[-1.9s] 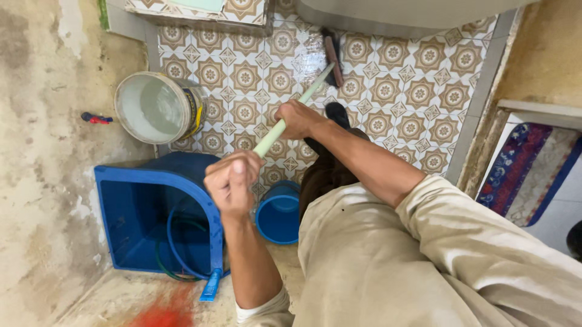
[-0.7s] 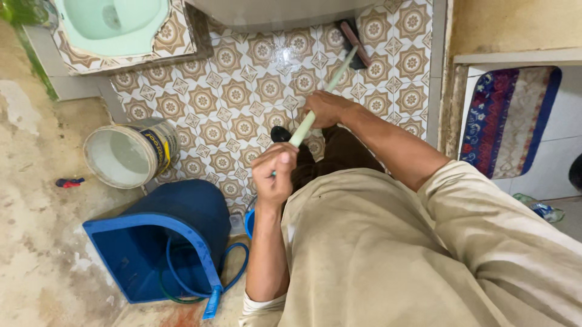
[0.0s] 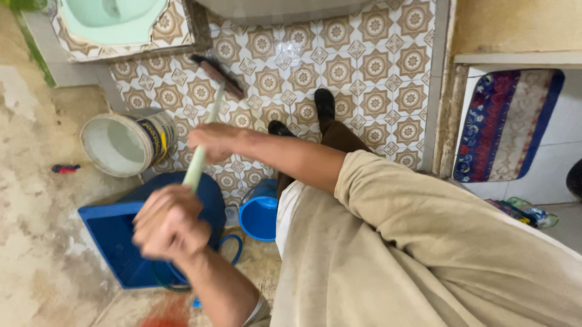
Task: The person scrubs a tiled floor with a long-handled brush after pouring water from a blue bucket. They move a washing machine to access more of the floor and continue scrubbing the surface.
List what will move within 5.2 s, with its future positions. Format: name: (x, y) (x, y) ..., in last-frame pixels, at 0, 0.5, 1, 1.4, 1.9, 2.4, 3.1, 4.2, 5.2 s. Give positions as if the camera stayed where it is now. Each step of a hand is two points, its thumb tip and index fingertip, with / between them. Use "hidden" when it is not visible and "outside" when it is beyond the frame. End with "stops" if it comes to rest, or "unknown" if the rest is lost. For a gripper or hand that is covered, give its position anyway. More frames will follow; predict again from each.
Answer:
long-handled scrub brush with pale green handle: (213, 114) (302, 85) (272, 115) (192, 135) (332, 78) (372, 95) (476, 89) (309, 229) (275, 202)
left hand: (176, 204)/(195, 209) (231, 149)/(250, 161) (180, 230)/(198, 226) (160, 226)/(179, 233) (283, 131)/(287, 148) (390, 120)/(372, 136) (515, 133)/(454, 130) (309, 261)/(303, 231) (293, 209)/(283, 192)
right hand: (203, 159)/(208, 155) (279, 126)/(284, 125) (257, 156)/(259, 146) (200, 171)/(207, 166) (306, 116)/(309, 115) (355, 108)/(361, 102) (375, 113)/(380, 111) (281, 164)/(284, 167) (270, 147)/(269, 148)

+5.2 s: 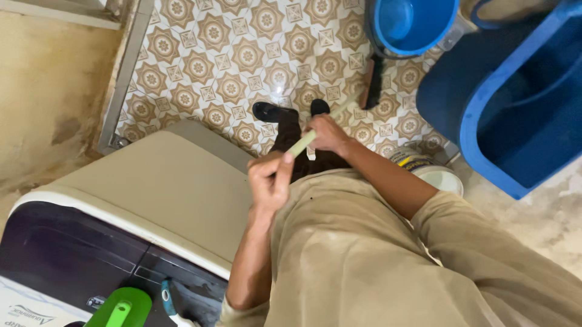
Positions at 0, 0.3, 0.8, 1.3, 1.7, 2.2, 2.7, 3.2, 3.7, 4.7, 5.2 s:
long-handled scrub brush with pale green handle: (335, 113) (240, 93) (162, 101) (248, 94) (142, 118) (139, 57) (158, 11) (79, 19) outside (10, 100) outside
left hand: (288, 153)/(282, 175) (176, 164)/(185, 189) outside/(50, 246) (190, 140)/(197, 153) (80, 197)/(100, 214) outside/(42, 187) (55, 57)/(85, 82) outside/(32, 116) outside outside outside
right hand: (304, 137)/(308, 135) (228, 135)/(234, 132) (187, 148)/(199, 144) (256, 129)/(264, 120) (179, 151)/(181, 146) (198, 114)/(200, 112) (199, 71)/(200, 69) (148, 76)/(148, 80) (87, 128)/(91, 130) (70, 128)/(76, 119) (118, 86)/(124, 79)

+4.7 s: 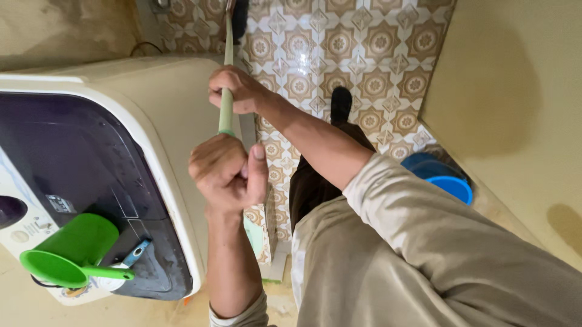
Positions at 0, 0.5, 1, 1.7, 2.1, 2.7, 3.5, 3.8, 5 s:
long-handled scrub brush with pale green handle: (226, 100) (321, 111) (302, 68) (55, 26) (26, 32) (62, 33) (129, 134) (206, 235) (250, 237)
left hand: (256, 141)/(239, 173) (246, 280)/(231, 278) (218, 129)/(212, 152) (9, 104)/(12, 143) outside outside (111, 206)/(141, 245) outside (270, 325)/(292, 326)
right hand: (211, 99)/(225, 99) (295, 149)/(303, 146) (292, 106)/(294, 102) (109, 81)/(124, 75) (108, 107)/(126, 107) (121, 59)/(130, 50) (216, 126)/(214, 112) (272, 203)/(270, 192) (301, 213)/(297, 207)

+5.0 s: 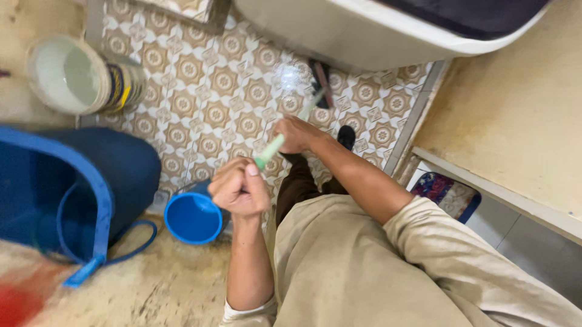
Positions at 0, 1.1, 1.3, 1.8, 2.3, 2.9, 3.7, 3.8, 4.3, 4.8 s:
long-handled scrub brush with pale green handle: (306, 111) (457, 122) (470, 119) (493, 173) (491, 132) (566, 129) (353, 183) (312, 191) (124, 206) (2, 129)
left hand: (250, 161)/(246, 187) (462, 190)/(437, 197) (478, 196)/(452, 207) outside/(575, 220) (580, 162)/(549, 172) outside (426, 245)/(385, 251) (368, 260)/(337, 267) outside (33, 217)/(21, 240)
right hand: (279, 146)/(286, 142) (396, 146)/(405, 146) (401, 145)/(411, 145) (427, 169)/(429, 170) (436, 119)/(441, 128) (485, 113)/(490, 115) (365, 183)/(363, 175) (330, 190)/(330, 182) (175, 195)/(187, 195) (76, 146)/(95, 138)

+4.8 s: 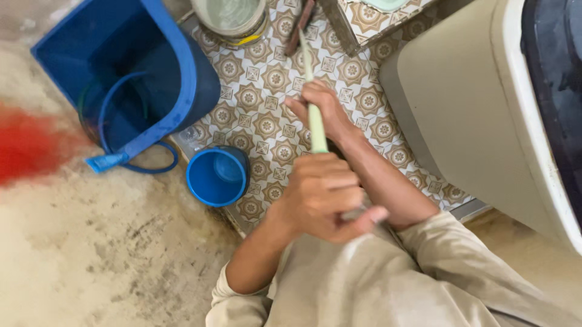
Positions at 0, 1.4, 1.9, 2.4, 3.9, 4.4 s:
long-handled scrub brush with pale green handle: (310, 80) (382, 75) (385, 151) (374, 155) (444, 225) (474, 262)
left hand: (384, 209)/(339, 209) (339, 69)/(312, 113) (362, 156)/(343, 172) (319, 199)/(294, 192) (488, 306)/(440, 294) (469, 292)/(449, 293)
right hand: (286, 104)/(306, 110) (310, 112)/(313, 112) (338, 157)/(344, 160) (308, 160)/(306, 158) (366, 213)/(371, 215) (416, 244)/(418, 246)

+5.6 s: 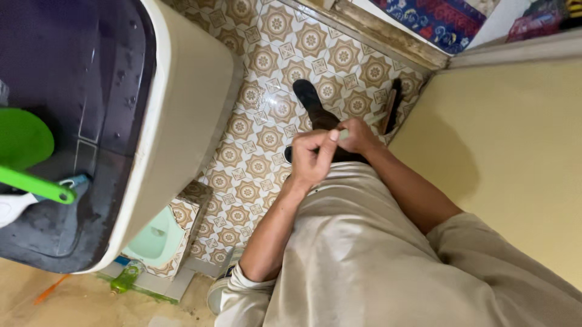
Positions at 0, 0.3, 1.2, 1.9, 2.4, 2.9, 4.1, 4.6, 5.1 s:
long-handled scrub brush with pale green handle: (364, 124) (330, 56) outside (363, 48) (298, 22) outside outside (189, 28) (196, 203)
left hand: (336, 133)/(324, 153) (291, 67)/(286, 94) outside (331, 55)/(297, 70) (257, 19)/(239, 48) outside outside outside/(258, 39) (202, 239)/(228, 250)
right hand: (332, 139)/(337, 132) (295, 97)/(300, 95) (199, 0)/(212, 5) (327, 96)/(328, 93) (267, 72)/(270, 73) (204, 18)/(221, 20) (224, 33)/(232, 31) (201, 39)/(193, 34) (238, 177)/(225, 173)

